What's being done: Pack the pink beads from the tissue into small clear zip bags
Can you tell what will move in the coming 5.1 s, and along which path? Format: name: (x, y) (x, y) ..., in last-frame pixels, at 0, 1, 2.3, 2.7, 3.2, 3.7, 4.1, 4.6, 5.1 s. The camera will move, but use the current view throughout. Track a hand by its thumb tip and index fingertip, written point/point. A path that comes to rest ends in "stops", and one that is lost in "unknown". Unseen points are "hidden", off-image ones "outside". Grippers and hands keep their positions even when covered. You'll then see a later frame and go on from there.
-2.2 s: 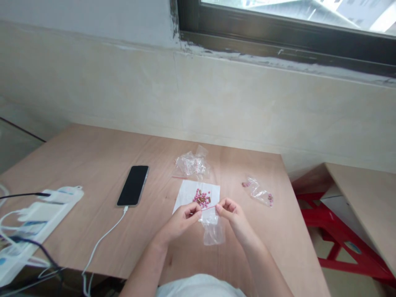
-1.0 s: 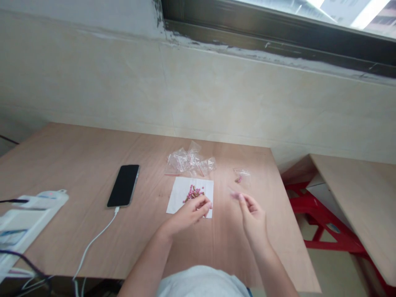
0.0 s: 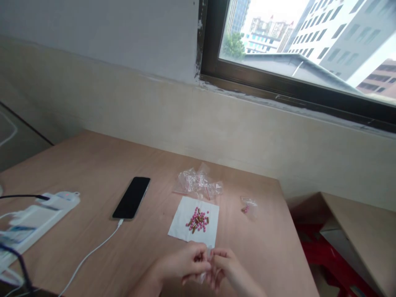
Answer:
small clear zip bag: (207, 262) (204, 246) (196, 229) (193, 227) (193, 222) (194, 222) (195, 222) (198, 222) (201, 222)
left hand: (211, 267)/(206, 267) (198, 240)/(205, 232) (192, 239)/(190, 224) (188, 237)/(188, 220) (188, 228)/(187, 215) (187, 224)/(185, 213) (186, 226)/(184, 215) (188, 225)/(186, 214) (189, 224)/(187, 212)
right hand: (208, 257)/(207, 271) (208, 250)/(212, 260) (201, 238)/(200, 237) (201, 230)/(201, 234) (202, 231)/(202, 236) (238, 230)/(239, 223) (253, 256)/(257, 243) (260, 259)/(262, 259) (269, 269)/(271, 269)

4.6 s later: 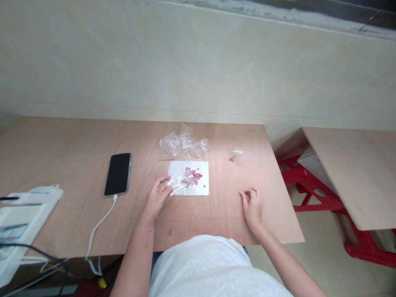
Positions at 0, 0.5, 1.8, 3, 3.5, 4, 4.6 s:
small clear zip bag: (179, 181) (179, 181) (199, 197) (205, 200) (206, 206) (203, 198) (190, 154)
left hand: (174, 186)/(171, 178) (174, 185)/(171, 176) (187, 188)/(186, 183) (199, 188)/(197, 196) (204, 191)/(201, 197) (194, 187)/(192, 196) (185, 164)/(187, 170)
right hand: (243, 193)/(245, 193) (250, 198)/(253, 197) (209, 181)/(211, 186) (210, 186)/(211, 187) (205, 189)/(206, 190) (211, 183)/(210, 189) (227, 161)/(230, 157)

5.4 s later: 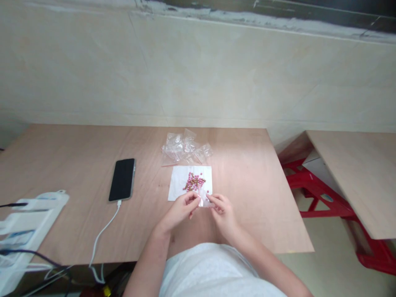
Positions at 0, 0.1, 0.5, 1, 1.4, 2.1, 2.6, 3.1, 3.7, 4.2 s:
small clear zip bag: (205, 199) (203, 205) (200, 211) (202, 218) (199, 211) (201, 213) (197, 214) (186, 202) (174, 190) (173, 187)
left hand: (201, 199)/(199, 205) (200, 205)/(197, 210) (203, 216)/(200, 221) (204, 219)/(199, 224) (196, 212)/(191, 217) (197, 212)/(207, 210) (198, 216)/(206, 202) (189, 209)/(190, 195) (173, 201)/(171, 189) (174, 201)/(171, 185)
right hand: (213, 209)/(205, 196) (211, 216)/(205, 201) (198, 213)/(200, 221) (204, 219)/(205, 226) (207, 215)/(211, 221) (204, 214)/(206, 222) (205, 214)/(207, 219) (197, 202)/(197, 197) (185, 194)/(187, 196) (186, 192)/(188, 195)

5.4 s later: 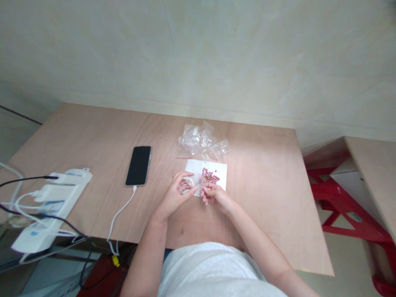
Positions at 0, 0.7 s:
left hand: (196, 189)/(194, 175) (186, 184)/(188, 185)
right hand: (203, 189)/(202, 190) (209, 189)/(210, 184)

